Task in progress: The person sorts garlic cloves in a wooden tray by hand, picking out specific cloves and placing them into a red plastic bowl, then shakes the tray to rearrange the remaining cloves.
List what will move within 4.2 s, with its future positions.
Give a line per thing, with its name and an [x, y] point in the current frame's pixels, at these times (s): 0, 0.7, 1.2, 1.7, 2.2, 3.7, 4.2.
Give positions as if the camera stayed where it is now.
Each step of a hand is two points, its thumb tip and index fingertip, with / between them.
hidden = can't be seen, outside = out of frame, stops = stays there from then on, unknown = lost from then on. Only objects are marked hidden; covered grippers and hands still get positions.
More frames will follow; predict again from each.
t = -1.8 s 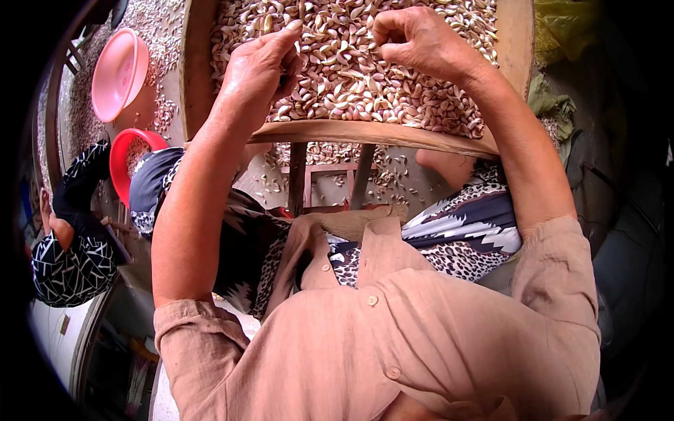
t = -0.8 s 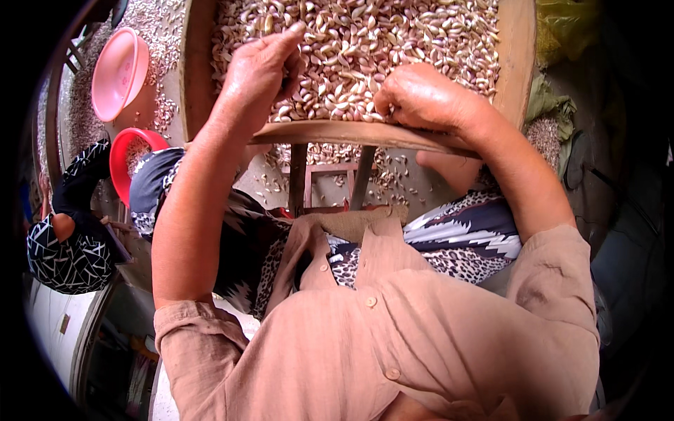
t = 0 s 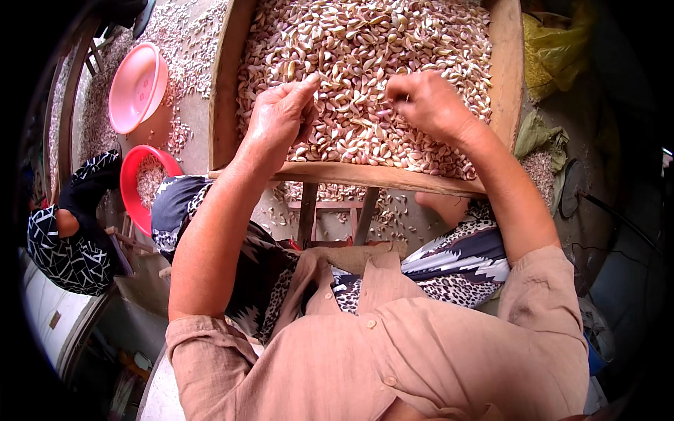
right hand: [402, 101]/[393, 102] [365, 83]/[370, 35] [402, 146]/[411, 135] [432, 75]/[425, 65] [412, 74]/[403, 62] [387, 124]/[384, 115] [389, 97]/[391, 96]

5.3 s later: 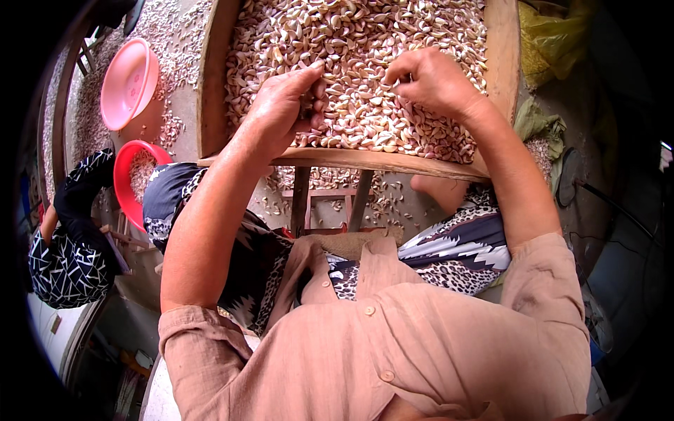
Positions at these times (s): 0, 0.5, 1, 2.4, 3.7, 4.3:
small garlic clove: hidden [383, 81] [367, 71] [350, 87] hidden hidden
left hand: [318, 67]/[320, 92] [313, 69]/[314, 94] [328, 77]/[332, 102] [344, 83]/[347, 103] [179, 220]/[195, 209] [165, 210]/[172, 210]
right hand: [398, 83]/[391, 79] [387, 78]/[388, 82] [370, 68]/[369, 75] [359, 81]/[355, 80] [381, 71]/[379, 65] [381, 79]/[376, 74]

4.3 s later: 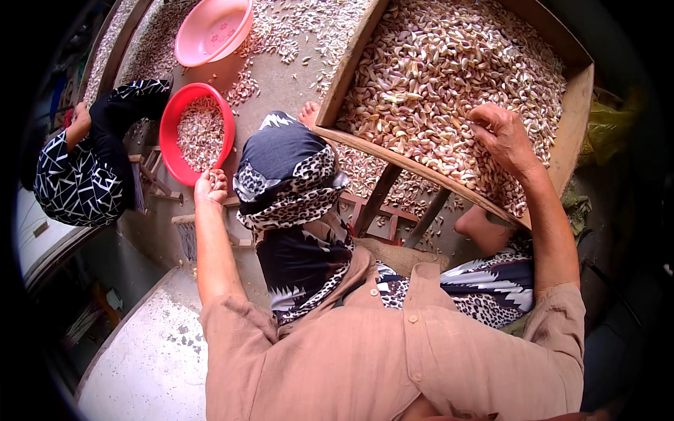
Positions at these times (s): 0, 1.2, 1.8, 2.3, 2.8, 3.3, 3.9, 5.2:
wooden tray of garlic cloves: [455, 86] [455, 86] [472, 83] [466, 77] [460, 99] [452, 124] [457, 103] [446, 129]
left hand: [206, 167]/[215, 169] [196, 97]/[208, 96] [417, 184]/[412, 174] [400, 172]/[397, 171] [393, 197]/[390, 199] [381, 232]/[379, 231] [393, 195]/[391, 198] [302, 142]/[299, 132]
right hand: [479, 126]/[476, 119] [507, 146]/[511, 148] [486, 212]/[482, 212] [471, 211]/[469, 208] [463, 231]/[458, 225] [444, 262]/[444, 259] [456, 234]/[458, 223] [506, 240]/[511, 238]

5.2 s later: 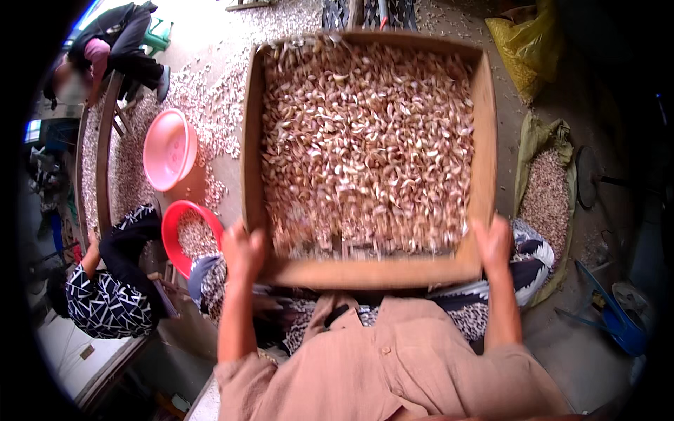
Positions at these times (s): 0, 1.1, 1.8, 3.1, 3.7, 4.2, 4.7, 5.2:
wooden tray of garlic cloves: [368, 152] [355, 112] [361, 131] [355, 117] [373, 165] [367, 157] [361, 147] [361, 144]
left hand: [255, 224]/[252, 217] [244, 191]/[240, 193] [247, 194]/[243, 193] [244, 187]/[240, 182] [260, 238]/[257, 222] [253, 224]/[249, 214] [251, 215]/[248, 208] [262, 182]/[254, 160]
right hand: [475, 216]/[482, 211] [473, 174]/[480, 174] [473, 181]/[483, 181] [475, 171]/[484, 175] [481, 226]/[486, 218] [477, 214]/[485, 212] [474, 205]/[486, 206] [475, 156]/[475, 147]

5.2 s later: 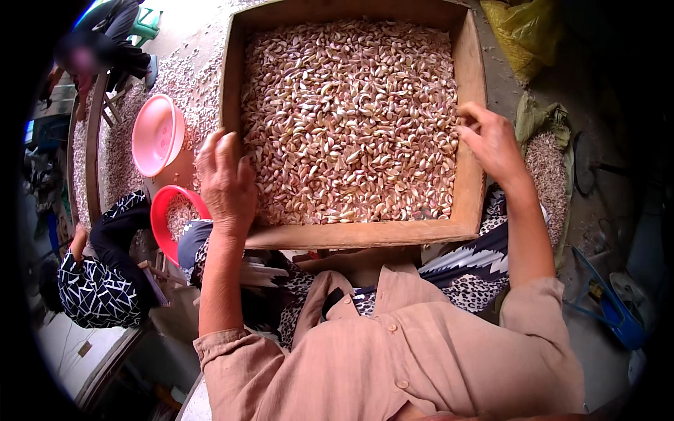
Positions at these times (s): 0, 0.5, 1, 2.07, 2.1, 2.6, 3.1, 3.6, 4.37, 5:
pale garlic clove: hidden hidden hidden hidden hidden hidden hidden hidden [386, 130] [356, 156]
left hand: [244, 157]/[235, 134] [306, 146]/[310, 139] [325, 160]/[329, 154] [352, 183]/[346, 194] [352, 184]/[346, 194] [350, 171]/[355, 171] [338, 164]/[340, 175] [336, 166]/[336, 173] [343, 162]/[347, 164] [351, 160]/[352, 157]
right hand: [467, 127]/[468, 119] [426, 102]/[421, 95] [407, 97]/[404, 92] [378, 143]/[378, 149] [374, 148]/[375, 152] [358, 171]/[359, 166] [362, 155]/[363, 152] [444, 114]/[436, 114] [395, 131]/[388, 129] [363, 156]/[357, 154]

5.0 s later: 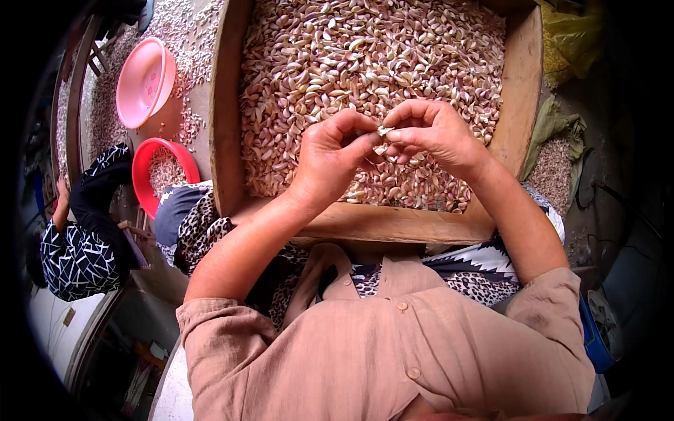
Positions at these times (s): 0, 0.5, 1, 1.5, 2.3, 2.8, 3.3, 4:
left hand: [378, 136]/[379, 132] [375, 142]/[376, 137] [374, 142]/[379, 138] [375, 134]/[373, 132] [374, 134]/[384, 135] [370, 133]/[384, 134] [375, 142]/[388, 143] [380, 151]/[393, 149]
right hand: [393, 134]/[386, 128] [391, 136]/[383, 129] [392, 131]/[385, 127] [391, 131]/[383, 126] [397, 127]/[399, 124] [395, 134]/[392, 121] [421, 103]/[418, 76] [420, 104]/[416, 82]

